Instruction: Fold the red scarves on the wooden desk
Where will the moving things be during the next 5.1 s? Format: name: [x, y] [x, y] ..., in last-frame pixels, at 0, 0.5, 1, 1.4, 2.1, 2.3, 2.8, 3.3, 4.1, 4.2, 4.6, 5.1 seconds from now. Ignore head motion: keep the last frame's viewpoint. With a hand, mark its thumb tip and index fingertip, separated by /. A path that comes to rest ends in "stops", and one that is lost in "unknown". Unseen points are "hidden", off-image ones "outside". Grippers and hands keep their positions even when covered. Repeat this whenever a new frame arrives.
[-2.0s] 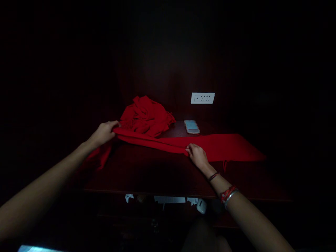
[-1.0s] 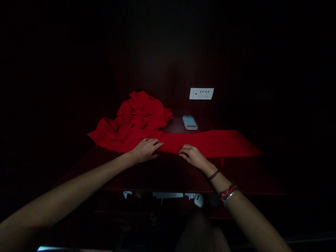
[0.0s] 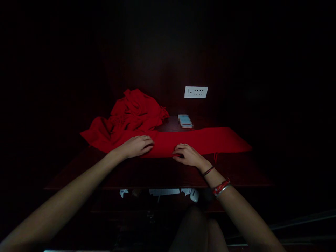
red fringed scarf: [165, 143] [168, 144] [170, 143] [166, 143] [170, 144] [171, 144] [171, 144] [167, 144] [167, 144] [166, 143] [163, 143] [180, 126]
right hand: [174, 157]/[172, 154] [176, 151]/[174, 143] [174, 149]/[175, 140] [169, 142]/[170, 134] unknown

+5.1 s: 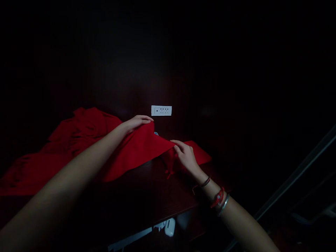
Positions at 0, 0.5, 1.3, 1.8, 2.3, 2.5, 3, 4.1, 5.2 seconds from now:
red fringed scarf: [144, 146] [177, 151] [162, 153] [162, 159] [159, 154] [161, 149] [157, 159] [147, 155] [150, 158]
left hand: [151, 122]/[153, 121] [185, 131]/[185, 131] [167, 141]/[164, 142] [176, 143]/[174, 138] [139, 162]/[149, 154] [132, 154]/[137, 149] [144, 170]/[152, 162] [106, 150]/[106, 148] [133, 166]/[138, 166]
right hand: [175, 145]/[169, 140] [207, 149]/[201, 144] [208, 153]/[204, 151] [212, 154]/[209, 154] [194, 155]/[192, 155] [201, 151]/[197, 150] [194, 155]/[191, 151] [189, 152]/[186, 150] [185, 152]/[182, 151]

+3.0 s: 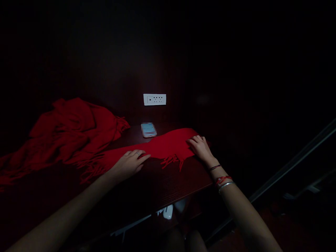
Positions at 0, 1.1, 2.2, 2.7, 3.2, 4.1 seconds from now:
red fringed scarf: [152, 150] [141, 147] [145, 149] [145, 160] [145, 145] [141, 149]
left hand: [139, 161]/[147, 153] [96, 144]/[96, 141] [127, 159]/[132, 159] [130, 151]/[131, 150] [118, 143]/[118, 142] [105, 142]/[112, 137]
right hand: [191, 144]/[187, 141] [185, 142]/[182, 140] [180, 142]/[178, 141] [181, 140]/[178, 139] [181, 129]/[179, 129] [175, 142]/[172, 142]

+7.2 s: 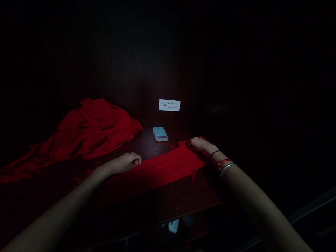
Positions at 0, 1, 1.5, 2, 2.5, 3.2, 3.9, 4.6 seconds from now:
red fringed scarf: [152, 172] [151, 166] [157, 164] [157, 164] [158, 163] [154, 159] [159, 156] [159, 156]
left hand: [137, 163]/[138, 166] [137, 151]/[138, 149] [149, 176]/[154, 167] [150, 162]/[155, 163] [149, 165]/[152, 168] [151, 171]/[164, 170] [148, 171]/[166, 170] [149, 169]/[162, 171]
right hand: [191, 147]/[190, 149] [186, 139]/[186, 137] [198, 167]/[194, 164] [188, 165]/[186, 161] [189, 164]/[185, 161] [216, 159]/[211, 157] [217, 162]/[212, 160] [218, 159]/[212, 154]

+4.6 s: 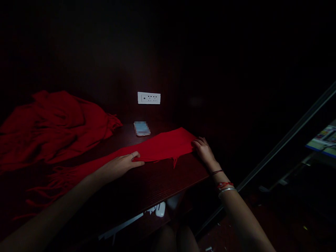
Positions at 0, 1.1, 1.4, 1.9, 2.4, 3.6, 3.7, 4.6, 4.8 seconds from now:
red fringed scarf: [141, 150] [138, 155] [141, 155] [140, 154] [140, 153] [139, 160] [138, 161] [142, 156] [142, 157]
left hand: [131, 164]/[144, 164] [130, 172]/[134, 172] [142, 171]/[149, 160] [132, 167]/[139, 164] [130, 164]/[141, 159] [119, 157]/[126, 155] [123, 160]/[127, 154] [134, 168]/[142, 165] [132, 157]/[139, 154]
right hand: [196, 147]/[191, 143] [204, 148]/[198, 148] [178, 145]/[176, 139] [167, 145]/[166, 134] [163, 151]/[162, 145] [166, 150]/[165, 144] unknown

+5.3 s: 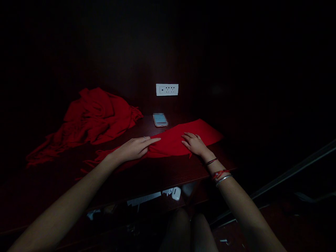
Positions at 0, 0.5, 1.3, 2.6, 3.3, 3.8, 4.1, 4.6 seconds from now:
red fringed scarf: [161, 145] [162, 144] [155, 151] [158, 144] [160, 143] [158, 143] stops
left hand: [147, 147]/[160, 139] [148, 155]/[157, 141] [120, 169]/[123, 162] [116, 143]/[118, 142] [116, 141]/[120, 139] [126, 155]/[127, 153] [135, 153]/[137, 151] [133, 147]/[132, 150]
right hand: [183, 141]/[181, 136] [183, 142]/[181, 137] [179, 147]/[176, 143] [152, 166]/[148, 163] [124, 147]/[123, 148] [163, 153]/[153, 148] [183, 150]/[179, 147] [190, 148]/[186, 146]

